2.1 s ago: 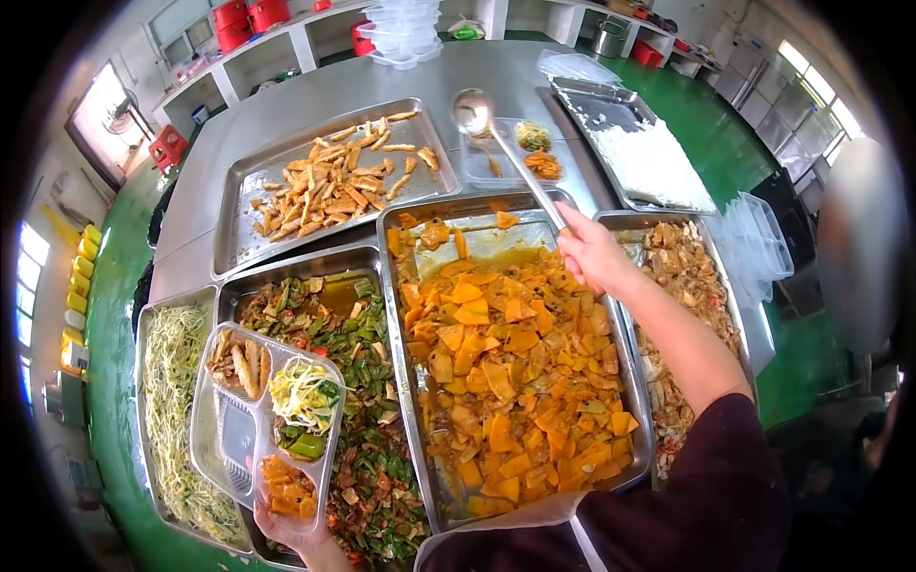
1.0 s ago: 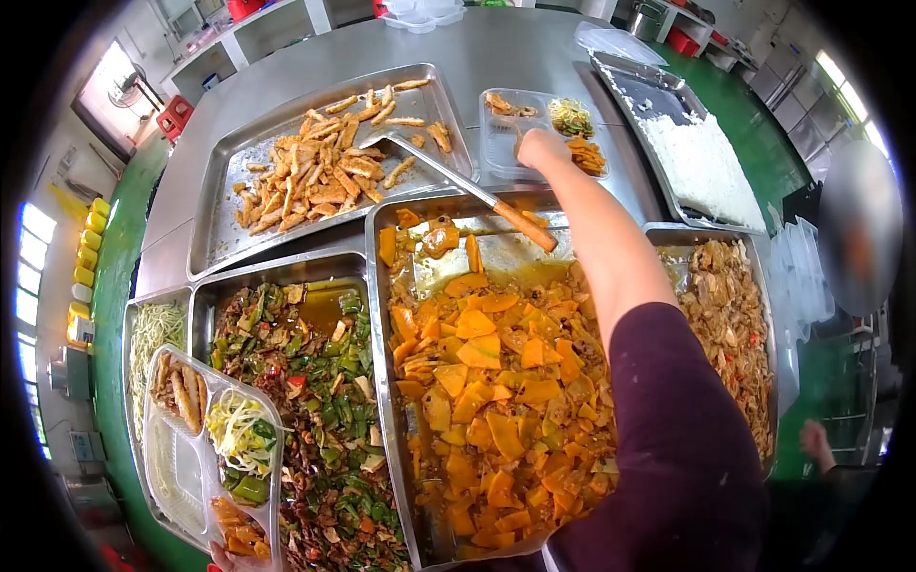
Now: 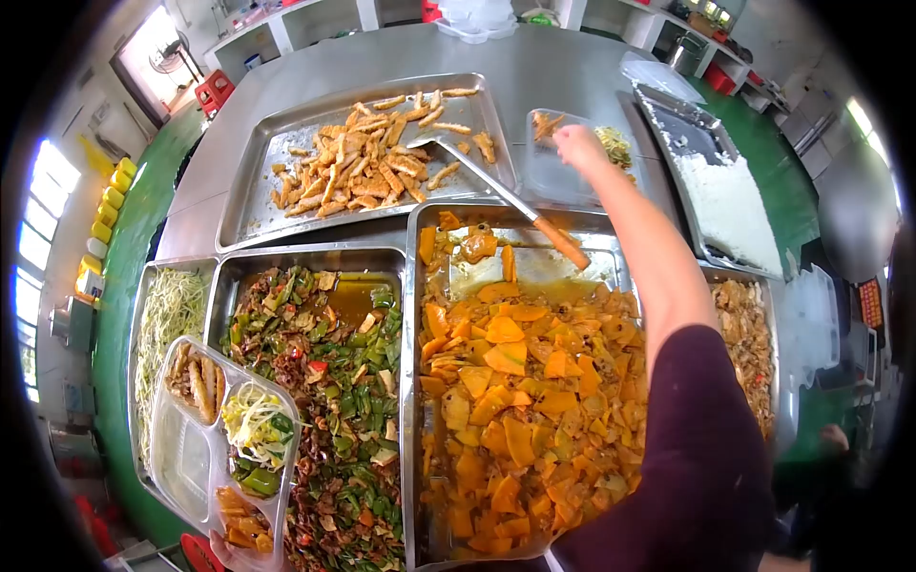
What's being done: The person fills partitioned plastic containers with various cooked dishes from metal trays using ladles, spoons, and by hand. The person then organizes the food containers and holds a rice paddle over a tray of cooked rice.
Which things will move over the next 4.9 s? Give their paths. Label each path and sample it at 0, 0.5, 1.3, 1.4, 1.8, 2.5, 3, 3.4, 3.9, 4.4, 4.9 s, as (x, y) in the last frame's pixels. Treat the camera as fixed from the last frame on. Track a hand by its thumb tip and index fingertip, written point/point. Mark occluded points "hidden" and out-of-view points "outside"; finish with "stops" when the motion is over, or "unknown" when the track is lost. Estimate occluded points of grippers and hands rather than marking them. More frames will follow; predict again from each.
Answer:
steel ladle with wooden handle: (497, 187) (494, 166) (417, 152) (425, 147) (468, 146) (616, 159) (627, 149) (452, 140) (477, 158) stops
clear partitioned container with sprouts, peppers and pumpkin: (223, 448) (218, 471) (211, 475) (208, 476) (199, 486) (205, 467) (206, 462) (210, 455) (219, 458) (231, 453) (227, 470)
clear partitioned container with sprouts and pumpkin: (580, 159) (580, 159) (580, 159) (580, 159) (580, 159) (580, 159) (580, 159) (580, 159) (588, 159) (611, 164) (608, 162)
left hand: (206, 526)/(215, 492) (211, 539)/(217, 497) (210, 544)/(213, 503) (209, 545)/(211, 503) (204, 551)/(208, 509) (202, 529)/(208, 493) (203, 528)/(209, 491) (201, 522)/(210, 490) (211, 540)/(216, 502) (236, 551)/(221, 513) outside/(225, 529)
right hand: (551, 138)/(558, 153) (547, 224)/(548, 214) (456, 167)/(454, 172) (463, 167)/(462, 171) (507, 175)/(504, 180) (624, 209)/(619, 209) (635, 223)/(643, 195) (523, 187)/(513, 167) (575, 193)/(572, 178) (604, 156)/(607, 155) (576, 143)/(585, 145)

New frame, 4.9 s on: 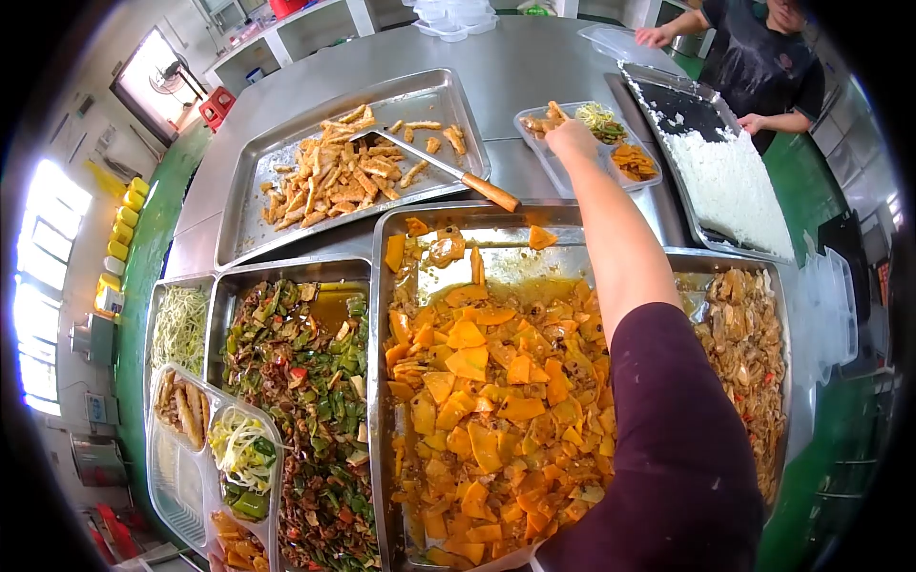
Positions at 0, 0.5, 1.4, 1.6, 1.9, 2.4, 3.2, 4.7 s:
clear partitioned container with sprouts, peppers and pumpkin: (215, 465) (223, 466) (229, 439) (262, 409) (410, 282) (584, 153) (579, 142) (579, 142)
clear partitioned container with sprouts and pumpkin: (588, 147) (588, 147) (576, 139) (566, 126) (552, 64) stops
left hand: (208, 558)/(216, 518) (215, 551)/(222, 515) (203, 516)/(220, 475) (212, 495)/(239, 448) (303, 370)/(351, 323) (567, 156)/(572, 151) (588, 174)/(578, 179) outside
right hand: (550, 132)/(561, 133) (555, 122)/(555, 122) (583, 156)/(595, 171) (586, 155)/(599, 165) (751, 246)/(746, 227) (808, 475)/(816, 458) (791, 522)/(802, 488) unknown

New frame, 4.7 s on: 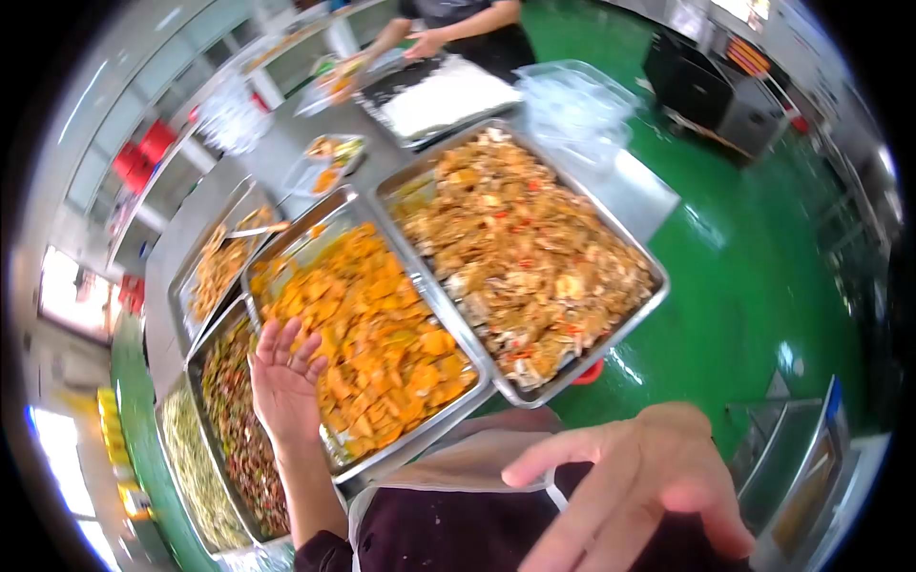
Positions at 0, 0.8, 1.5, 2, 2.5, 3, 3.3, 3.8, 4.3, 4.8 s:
steel ladle with wooden handle: (258, 230) (258, 230) (258, 230) (258, 230) (258, 230) (240, 240) (224, 229) (477, 264) (566, 206) (538, 167)
clear partitioned container: hidden (584, 104) (440, 74) (152, 394) (193, 504) (237, 530) (213, 507) (222, 410) (310, 335) (298, 326)
left hand: (250, 357)/(274, 322) (558, 101)/(545, 111) (402, 129)/(408, 120) (176, 444)/(179, 423) (212, 551)/(207, 531) (240, 563)/(238, 548) (222, 540)/(225, 518) (209, 466)/(226, 429) (268, 379)/(306, 334) (247, 391)/(287, 344)
right hand: (751, 552)/(625, 512) (788, 278)/(757, 195) (703, 266)/(702, 267) (554, 284)/(545, 300) (252, 291)/(253, 285) (260, 244)/(266, 240) (248, 280)/(258, 279) (497, 354)/(499, 331) (589, 256)/(588, 248) (570, 204)/(557, 177)

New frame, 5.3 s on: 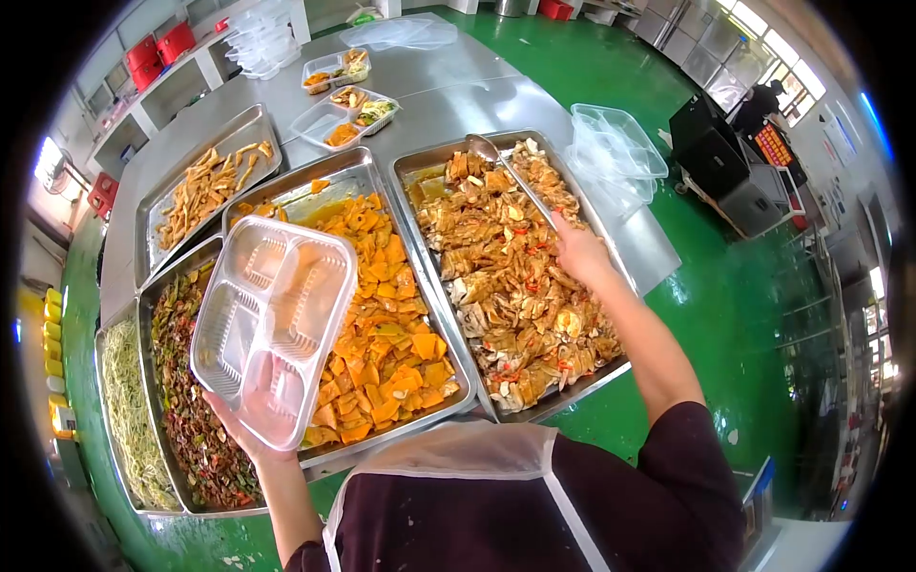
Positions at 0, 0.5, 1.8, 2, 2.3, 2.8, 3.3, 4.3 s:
steel ladle with wooden handle: (522, 186) (496, 202) (449, 225) (453, 220) (442, 224) (456, 225) (528, 240) (512, 283)
clear partitioned container: (273, 329) (253, 342) (250, 338) (248, 315) (257, 280) (283, 253) (337, 254) (418, 289)
left hand: (203, 393)/(257, 348) (193, 405)/(233, 362) (193, 389)/(222, 363) (188, 355)/(219, 336) (195, 304)/(226, 296) (220, 265)/(250, 263) (264, 256)/(297, 251) (340, 271)/(367, 270)
right hand: (561, 243)/(557, 214) (519, 247)/(513, 236) (463, 253)/(466, 251) (480, 261)/(470, 245) (454, 242)/(453, 247) (480, 247)/(481, 252) (568, 285)/(558, 272) (588, 382)/(577, 338)

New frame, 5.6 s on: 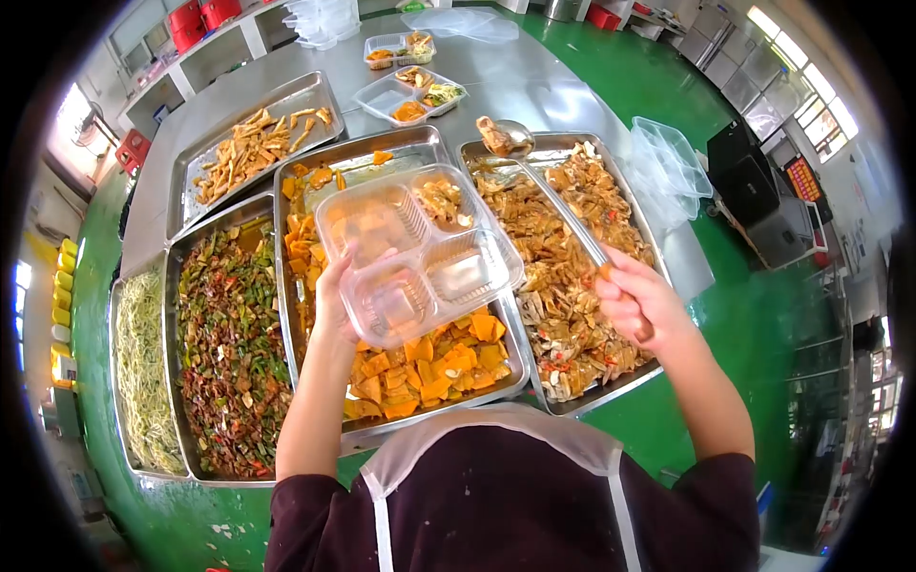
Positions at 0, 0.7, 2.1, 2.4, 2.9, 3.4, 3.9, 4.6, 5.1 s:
steel ladle with wooden handle: (561, 207) (555, 260) (214, 291) (201, 223) (233, 172) (233, 156) (252, 156) (222, 252) (261, 252)
clear partitioned container: (418, 253) (445, 297) (189, 335) (189, 336) (164, 341) (160, 322) (164, 304) (189, 293) (202, 295)
left hand: (346, 251)/(362, 238) (362, 317)/(384, 289) (165, 382)/(179, 357) (166, 378)/(172, 357) (143, 385)/(147, 365) (137, 366)/(142, 347) (138, 340)/(147, 325) (137, 310)/(168, 299) (146, 305)/(181, 301)
right hand: (611, 273)/(591, 246) (646, 349)/(634, 310) (290, 360)/(258, 319) (264, 272)/(249, 234) (253, 178)/(252, 179) (252, 158)/(254, 160) (273, 170)/(272, 164) (271, 273)/(273, 255) (347, 289)/(320, 254)

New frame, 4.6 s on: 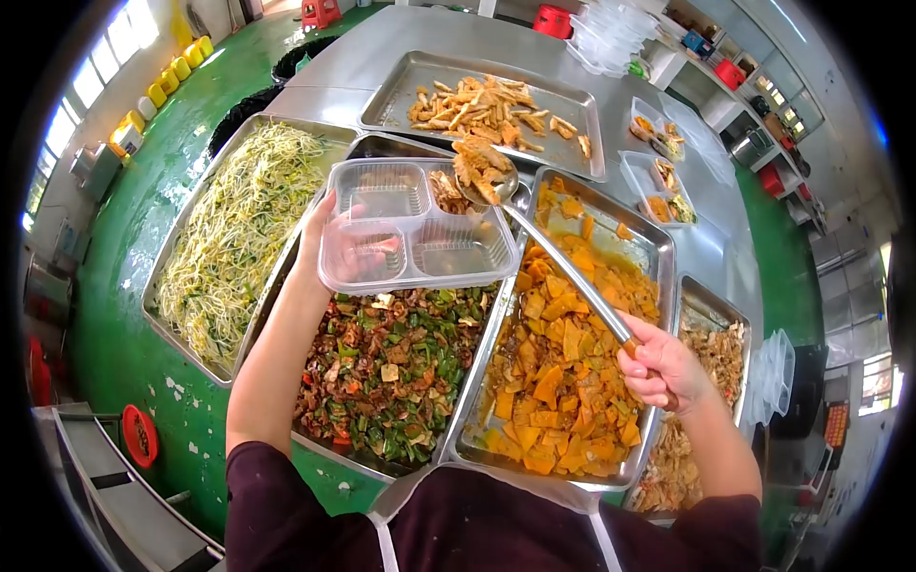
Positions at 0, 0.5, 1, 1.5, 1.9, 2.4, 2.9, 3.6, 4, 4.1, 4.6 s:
steel ladle with wooden handle: (561, 260) (574, 282) (576, 261) (562, 262) (579, 266) (548, 165) (536, 175) stops
clear partitioned container: (415, 226) (431, 241) (442, 243) (435, 244) (425, 267) (389, 358) (387, 355) (403, 342) (410, 347) (412, 343) (383, 329)
golden fried strip: hidden hidden hidden (445, 202) (445, 202) (445, 202) (353, 279) (450, 259) (456, 269) (464, 259) (464, 259)
left hand: (332, 189)/(369, 204) (352, 195)/(384, 219) (354, 219)/(396, 220) (345, 236)/(384, 227) (338, 258)/(370, 243) (298, 371)/(326, 320) (312, 366)/(336, 312) (315, 351)/(343, 307) (321, 356)/(348, 309) (322, 357)/(349, 310) (292, 364)/(313, 316)
right hand: (636, 350)/(611, 312) (640, 384)/(634, 337) (652, 376)/(647, 334) (645, 392)/(644, 343) (638, 418)/(644, 364) (566, 214)/(571, 203) (358, 290)/(366, 272) (462, 305)/(445, 286) (458, 288)/(474, 283) (462, 298)/(478, 288) (541, 208)/(549, 198)

